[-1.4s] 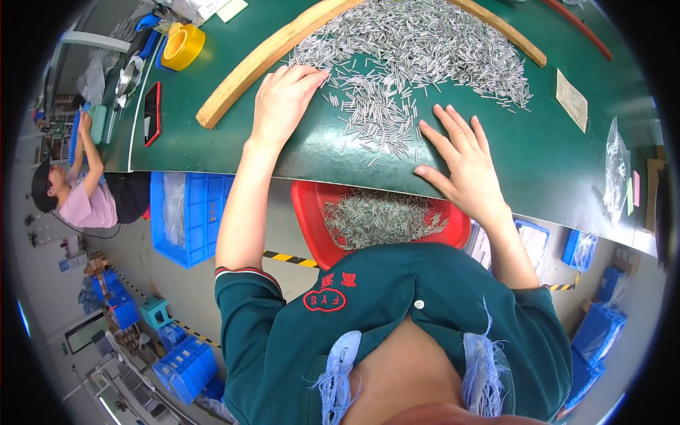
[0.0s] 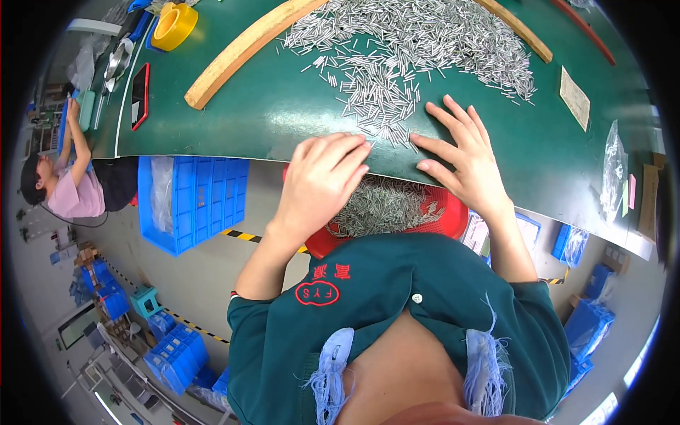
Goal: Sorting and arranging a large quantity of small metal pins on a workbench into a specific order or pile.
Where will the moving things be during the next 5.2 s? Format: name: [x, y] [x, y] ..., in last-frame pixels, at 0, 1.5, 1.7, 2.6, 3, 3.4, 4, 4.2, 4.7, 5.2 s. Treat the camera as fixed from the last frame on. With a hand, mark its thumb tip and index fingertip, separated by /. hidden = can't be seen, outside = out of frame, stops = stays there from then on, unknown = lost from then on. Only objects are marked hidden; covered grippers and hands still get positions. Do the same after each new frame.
bunch of small metal pins: [387, 119] [389, 139] [392, 139] [388, 140] [386, 140] [386, 144] [380, 172] hidden hidden hidden
bunch of small metal pins: [376, 83] [376, 83] [376, 83] [376, 83] [376, 83] [376, 83] [376, 83] [370, 88] [376, 129] [383, 142]
left hand: [360, 168]/[366, 144] [382, 183]/[383, 136] [393, 179]/[391, 126] [386, 192]/[376, 120] [389, 187]/[378, 118] [375, 207]/[363, 131] [373, 217]/[370, 149] [375, 150]/[349, 88] [371, 191]/[349, 114] [382, 196]/[375, 124]
right hand: [420, 164]/[419, 132] [416, 199]/[410, 151] [409, 190]/[407, 128] [397, 181]/[401, 104] [394, 186]/[397, 110] [409, 220]/[410, 132] [406, 232]/[391, 151] [388, 176]/[391, 92] [405, 215]/[401, 121] [397, 207]/[391, 125]

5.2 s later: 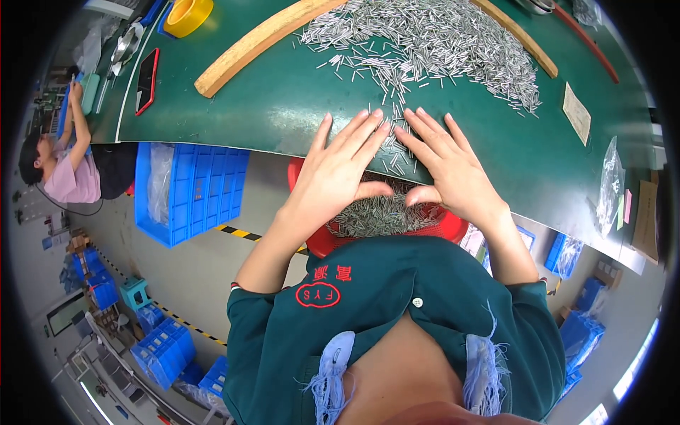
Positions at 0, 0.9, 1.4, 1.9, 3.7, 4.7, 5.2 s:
bunch of small metal pins: [393, 143] [390, 168] hidden hidden hidden hidden hidden
bunch of small metal pins: hidden [380, 70] [380, 70] [380, 70] [394, 133] [399, 136] [394, 144]
left hand: [387, 196]/[385, 126] [381, 211]/[378, 146] [382, 152]/[378, 106] [383, 142]/[385, 106] [374, 198]/[356, 124] [390, 206]/[393, 148] [388, 198]/[389, 130]
right hand: [401, 208]/[400, 127] [404, 229]/[396, 154] [392, 178]/[400, 104] [395, 173]/[409, 99] [423, 216]/[441, 135] [412, 219]/[410, 151] [408, 221]/[400, 142]

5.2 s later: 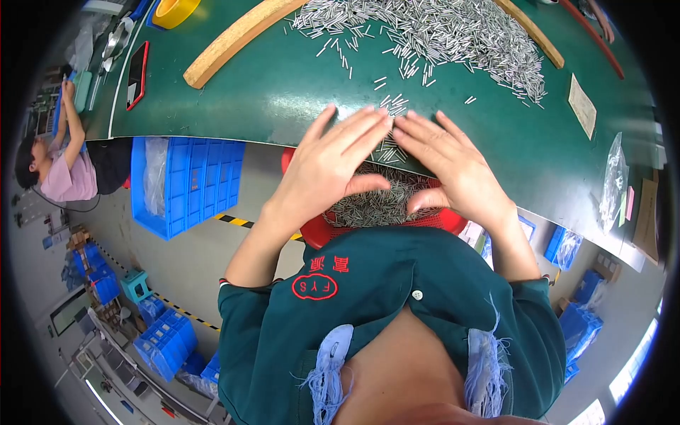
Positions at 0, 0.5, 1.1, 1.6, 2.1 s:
bunch of small metal pins: hidden hidden [411, 57] [405, 58] [382, 117]
left hand: [385, 188]/[386, 118] [380, 184]/[373, 114] [354, 158]/[327, 90] [410, 91]/[391, 31] [393, 147]/[375, 89]
right hand: [406, 213]/[398, 130] [390, 186]/[395, 97] [426, 170]/[428, 104] [408, 124]/[412, 50] [381, 198]/[383, 105]

